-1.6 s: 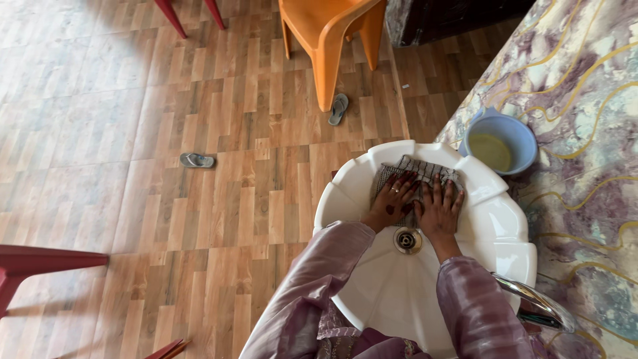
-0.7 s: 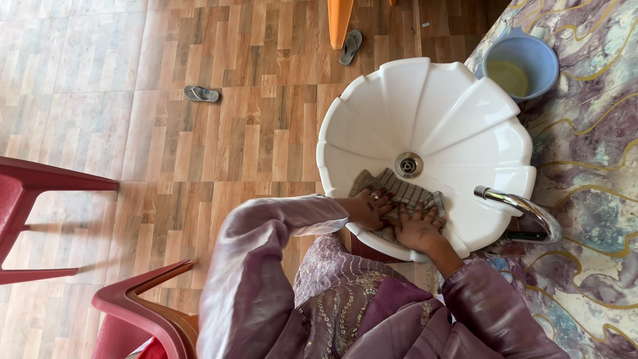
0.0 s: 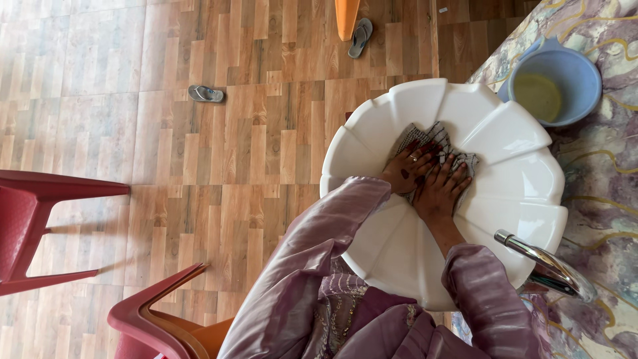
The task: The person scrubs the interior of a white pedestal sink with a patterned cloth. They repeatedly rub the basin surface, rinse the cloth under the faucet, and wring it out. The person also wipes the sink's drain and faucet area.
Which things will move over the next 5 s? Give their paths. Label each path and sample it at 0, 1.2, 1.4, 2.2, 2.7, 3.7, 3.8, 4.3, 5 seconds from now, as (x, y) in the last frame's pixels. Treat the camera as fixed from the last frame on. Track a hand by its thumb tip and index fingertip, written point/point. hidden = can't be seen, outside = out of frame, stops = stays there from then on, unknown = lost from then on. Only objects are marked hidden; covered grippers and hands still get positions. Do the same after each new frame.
grey checked cloth: (432, 157) (398, 129) (448, 100) (418, 149) (366, 161) (446, 173) (449, 173) (360, 161) (377, 159)
left hand: (422, 177)/(431, 163) (382, 152)/(396, 131) (423, 122)/(443, 101) (388, 155)/(411, 145) (349, 139)/(368, 154) (418, 176)/(443, 182) (418, 176)/(445, 181) (330, 166)/(353, 170) (347, 164)/(371, 170)
right hand: (418, 184)/(441, 161) (384, 158)/(402, 136) (425, 125)/(448, 107) (389, 159)/(416, 154) (350, 169)/(372, 171) (418, 177)/(445, 188) (408, 180)/(441, 189) (325, 174)/(350, 179) (341, 170)/(366, 177)

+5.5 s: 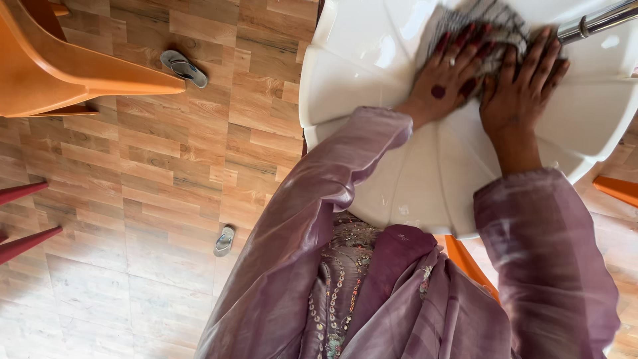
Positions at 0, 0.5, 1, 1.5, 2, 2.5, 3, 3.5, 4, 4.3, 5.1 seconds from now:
grey checked cloth: (483, 38) (482, 63) (512, 69) (424, 139) (373, 66) outside (433, 30) (400, 127) (389, 126) (403, 72) (452, 65)
left hand: (472, 89)/(476, 59) (469, 105)/(486, 71) (482, 117)/(500, 83) (417, 175)/(422, 149) (362, 99)/(368, 67) (436, 18)/outside (414, 65)/(435, 16) (388, 155)/(397, 129) (374, 155)/(386, 126) (384, 102)/(402, 62) (428, 103)/(438, 57)
right hand: (482, 77)/(512, 48) (482, 103)/(503, 67) (515, 102)/(538, 77) (442, 166)/(457, 138) (379, 105)/(394, 73) (453, 27)/outside (424, 68)/(436, 23) (405, 158)/(400, 142) (383, 161)/(386, 141) (393, 105)/(412, 71) (439, 87)/(455, 46)

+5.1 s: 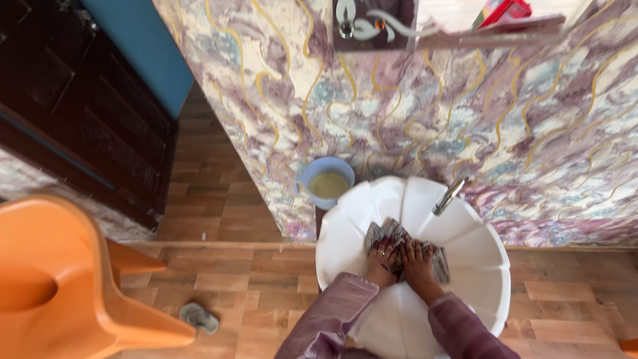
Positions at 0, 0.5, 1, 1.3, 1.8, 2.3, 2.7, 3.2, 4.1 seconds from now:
grey checked cloth: (404, 247) (399, 293) (405, 296) (409, 283) (387, 247) (381, 270) (399, 289) (340, 285) (336, 225)
left hand: (401, 273)/(395, 246) (398, 322)/(396, 298) (403, 319)/(399, 299) (420, 317)/(409, 310) (406, 282)/(384, 257) (405, 294)/(388, 280) (411, 305)/(396, 296) (351, 297)/(337, 288) (353, 243)/(337, 236)
right hand: (403, 261)/(400, 237) (412, 315)/(404, 300) (427, 300)/(407, 292) (410, 299)/(402, 283) (390, 260)/(381, 245) (398, 284)/(387, 273) (415, 296)/(400, 286) (365, 304)/(349, 282) (353, 235)/(342, 222)

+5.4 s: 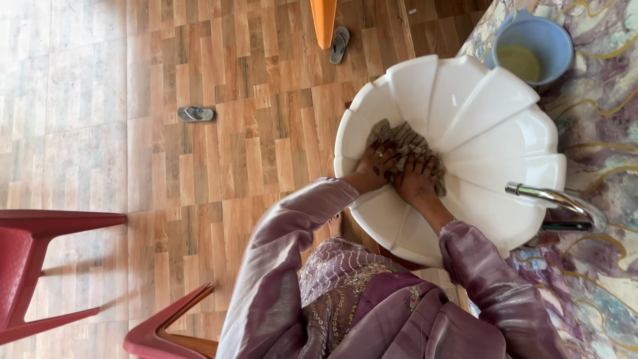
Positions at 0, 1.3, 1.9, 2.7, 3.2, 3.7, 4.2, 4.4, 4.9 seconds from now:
grey checked cloth: (405, 152) (402, 169) (374, 176) (435, 81) (425, 127) (405, 203) (367, 133) (402, 95) (403, 93)
left hand: (392, 176)/(396, 156) (392, 194)/(396, 173) (365, 198)/(368, 177) (416, 113)/(423, 92) (411, 157)/(415, 133) (381, 222)/(392, 211) (360, 164)/(362, 139) (389, 128)/(394, 104) (390, 123)/(392, 104)
right hand: (396, 175)/(414, 153) (396, 200)/(408, 173) (375, 203)/(381, 180) (418, 108)/(435, 84) (418, 157)/(429, 133) (403, 230)/(409, 212) (365, 163)/(373, 141) (396, 126)/(406, 102) (393, 121)/(406, 100)

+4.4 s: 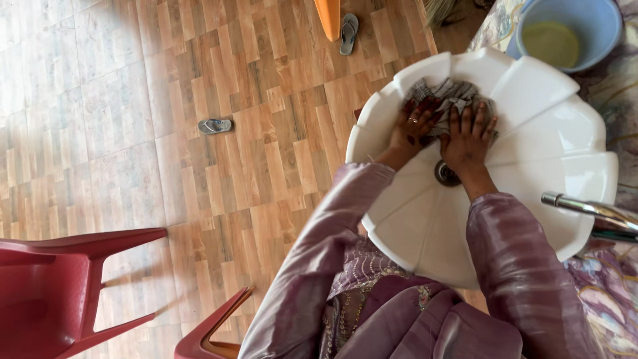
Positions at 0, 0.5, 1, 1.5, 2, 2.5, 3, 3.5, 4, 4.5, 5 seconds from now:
grey checked cloth: (448, 103) (449, 98) (442, 170) (452, 205) (414, 199) (395, 153) (542, 203) (439, 167) (398, 131) (416, 158) (424, 171)
left hand: (433, 140)/(438, 112) (432, 133)/(435, 111) (407, 185)/(428, 169) (418, 196)/(448, 196) (384, 190)/(411, 192) (368, 144)/(391, 149) (505, 177)/(539, 193) (418, 146)/(440, 163) (391, 109)/(408, 128) (400, 135)/(420, 156) (411, 133)/(431, 161)
right hand: (440, 138)/(452, 110) (437, 131)/(452, 107) (429, 192)/(451, 175) (419, 209)/(449, 211) (380, 201)/(406, 208) (365, 155)/(380, 163) (519, 197)/(556, 209) (419, 161)/(442, 173) (381, 129)/(392, 140) (392, 151)/(414, 163) (405, 140)/(417, 163)

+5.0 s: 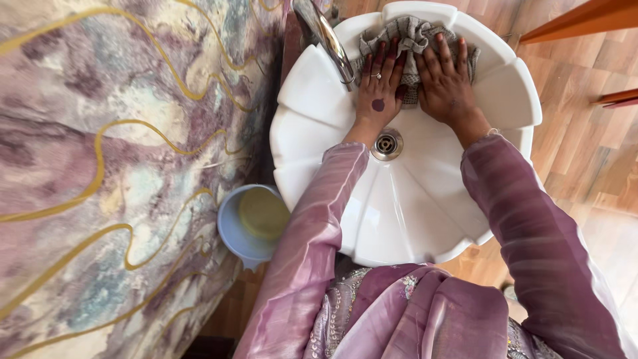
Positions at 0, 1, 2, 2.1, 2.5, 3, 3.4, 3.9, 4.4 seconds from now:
grey checked cloth: (415, 52) (413, 154) (418, 77) (422, 58) (431, 34) (421, 116) (401, 181) (415, 144) (416, 110)
left hand: (402, 98)/(400, 62) (405, 169)/(396, 146) (415, 98)/(404, 70) (411, 83)/(400, 55) (419, 56)/(414, 22) (420, 140)/(404, 113) (409, 197)/(387, 180) (411, 163)/(400, 138) (415, 135)/(403, 111)
right hand: (421, 90)/(423, 62) (419, 179)/(424, 154) (424, 98)/(431, 70) (428, 84)/(435, 55) (433, 61)/(442, 28) (429, 140)/(431, 109) (415, 197)/(409, 171) (418, 162)/(419, 135) (417, 131)/(418, 102)

